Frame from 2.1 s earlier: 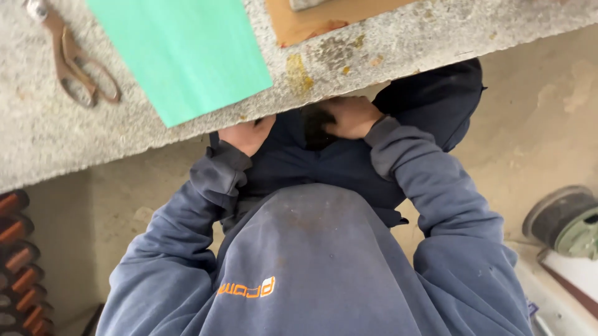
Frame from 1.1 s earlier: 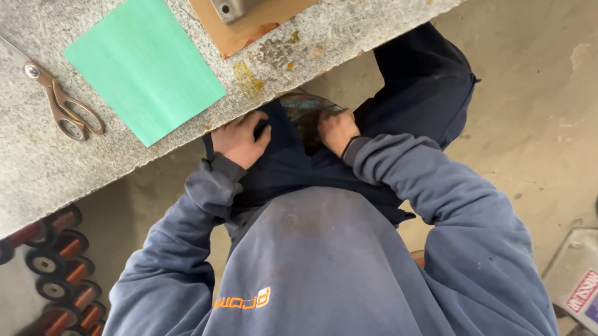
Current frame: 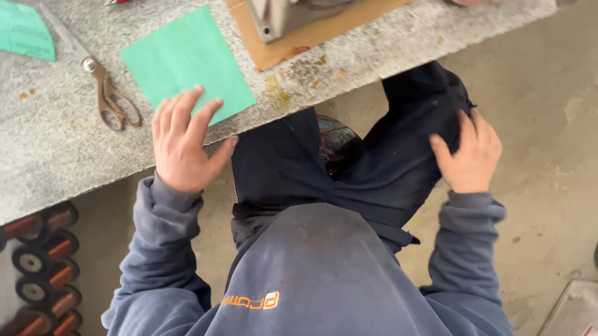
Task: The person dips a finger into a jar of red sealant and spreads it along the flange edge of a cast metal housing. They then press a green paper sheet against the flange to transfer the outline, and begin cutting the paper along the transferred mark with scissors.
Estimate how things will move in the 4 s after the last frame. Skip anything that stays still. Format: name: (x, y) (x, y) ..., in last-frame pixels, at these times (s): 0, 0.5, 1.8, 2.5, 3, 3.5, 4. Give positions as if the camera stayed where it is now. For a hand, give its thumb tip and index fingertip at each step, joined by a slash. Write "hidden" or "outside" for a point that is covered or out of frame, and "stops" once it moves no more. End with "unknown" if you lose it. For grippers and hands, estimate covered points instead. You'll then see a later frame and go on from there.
square green paper sheet: (187, 67) (209, 102) (380, 131) (374, 88) (392, 64) (398, 45) (395, 50)
left hand: (234, 141)/(218, 104) (209, 148)/(214, 120) (322, 132)/(331, 114) (292, 76)/(287, 62) (296, 54)/(290, 38) (297, 46)/(286, 29) (295, 49)/(285, 31)
right hand: (428, 138)/(453, 112) (418, 119)/(432, 112) (442, 121)/(443, 112) (406, 77)/(434, 53) (424, 39)/(446, 36) (438, 11)/(460, 1) (432, 10)/(447, 3)

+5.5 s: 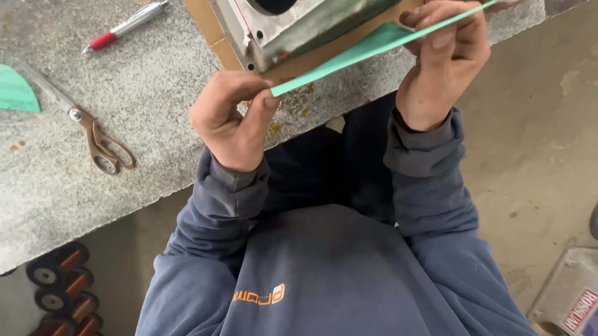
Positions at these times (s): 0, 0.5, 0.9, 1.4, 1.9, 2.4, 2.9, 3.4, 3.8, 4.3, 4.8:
square green paper sheet: (374, 46) (366, 49) (365, 49) (379, 72) (368, 68) stops
left hand: (271, 93)/(262, 87) (272, 87)/(265, 74) (267, 83)/(260, 71) (280, 96)/(268, 85) (277, 98)/(261, 86) (278, 98)/(263, 86) (273, 96)/(259, 85) (274, 94)/(260, 86) stops
right hand: (443, 35)/(431, 21) (424, 28)/(433, 14) (425, 24)/(438, 7) (419, 41)/(429, 35) (398, 38)/(417, 34) (400, 34)/(412, 28) (410, 31)/(420, 30) (415, 31)/(425, 32) (417, 27)/(427, 18) (418, 22)/(431, 13) (421, 23)/(431, 15)

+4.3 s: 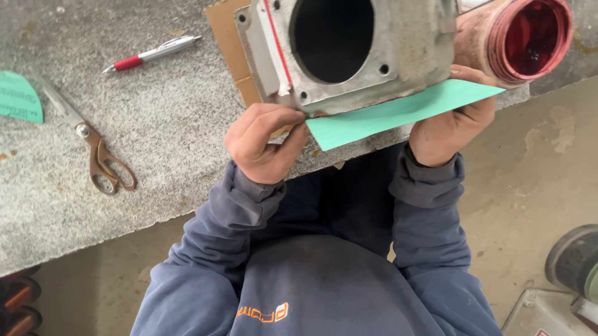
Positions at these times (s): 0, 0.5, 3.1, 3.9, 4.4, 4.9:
square green paper sheet: (397, 113) (393, 111) (326, 121) (322, 115) (338, 119) (340, 119)
left hand: (306, 122)/(298, 114) (302, 121)/(295, 114) (274, 131)/(275, 173) (254, 144)/(260, 126) (267, 133)/(275, 116) (274, 130)/(292, 110)
right hand: (442, 79)/(454, 74) (442, 80)/(453, 74) (432, 87)/(426, 87) (406, 94)/(437, 99) (439, 100)/(415, 104) (406, 112)/(404, 108)

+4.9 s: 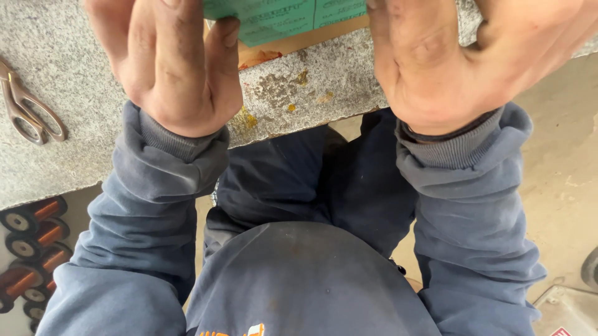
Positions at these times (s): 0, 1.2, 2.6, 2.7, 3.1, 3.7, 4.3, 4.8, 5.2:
square green paper sheet: (294, 15) (368, 12) outside outside outside outside outside outside outside
left hand: (208, 40)/outside (249, 13)/outside (262, 21)/outside (262, 22)/outside (263, 22)/outside (269, 31)/(265, 0) (266, 26)/outside (274, 40)/(266, 2) (277, 39)/(270, 1)
right hand: (417, 19)/outside outside (451, 4)/outside (451, 1)/outside outside (412, 7)/outside (369, 32)/outside (346, 40)/(408, 19) (336, 41)/(417, 13)

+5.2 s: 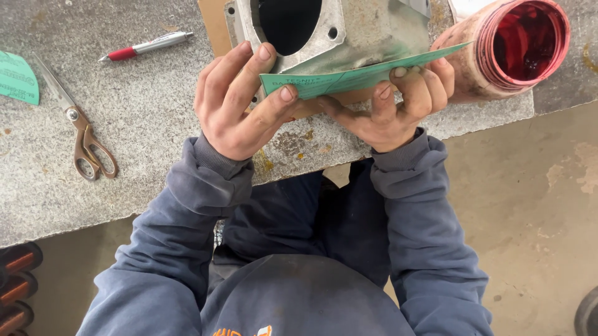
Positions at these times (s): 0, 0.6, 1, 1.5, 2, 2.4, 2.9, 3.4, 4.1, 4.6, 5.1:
square green paper sheet: (353, 77) (352, 76) (325, 72) (328, 71) (328, 70) (330, 69) (337, 70) (337, 72) (341, 67) stops
left hand: (291, 105)/(296, 85) (307, 104)/(297, 83) (290, 98)/(288, 84) (281, 97)/(286, 83) (285, 93)/(286, 80) (286, 91)/(288, 78) (285, 97)/(289, 79) (290, 98)/(289, 81) (293, 93)/(294, 78) (289, 94)/(288, 76) (275, 103)/(236, 95)
right hand: (330, 105)/(379, 89) (330, 105)/(373, 85) (330, 98)/(355, 73) (352, 84)/(348, 66) (361, 82)/(354, 59) (364, 89)/(355, 54) (358, 90)/(368, 58) (346, 90)/(370, 62) (335, 91)/(377, 60) (345, 101)/(405, 71) (409, 73)/(450, 39)

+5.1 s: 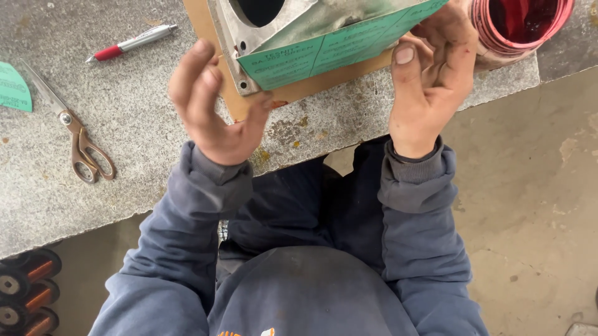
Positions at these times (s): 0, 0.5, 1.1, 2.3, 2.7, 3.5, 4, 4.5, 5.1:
square green paper sheet: (336, 49) (345, 44) (348, 48) (349, 49) (349, 49) (354, 48) (352, 50) (355, 49) (354, 78)
left hand: (268, 92)/(223, 83) (322, 117)/(325, 87) (323, 113)/(326, 80) (302, 75)/outside (301, 82)/outside (274, 79)/(261, 67) (274, 80)/(260, 72) (275, 83)/(263, 74) (271, 97)/(264, 89)
right hand: (404, 48)/(445, 8) (340, 96)/(335, 86) (354, 90)/(345, 81) (359, 62)/(385, 3) (362, 63)/outside (421, 33)/(435, 20) (421, 34)/(435, 26) (424, 38)/(435, 34) (417, 59)/(432, 51)

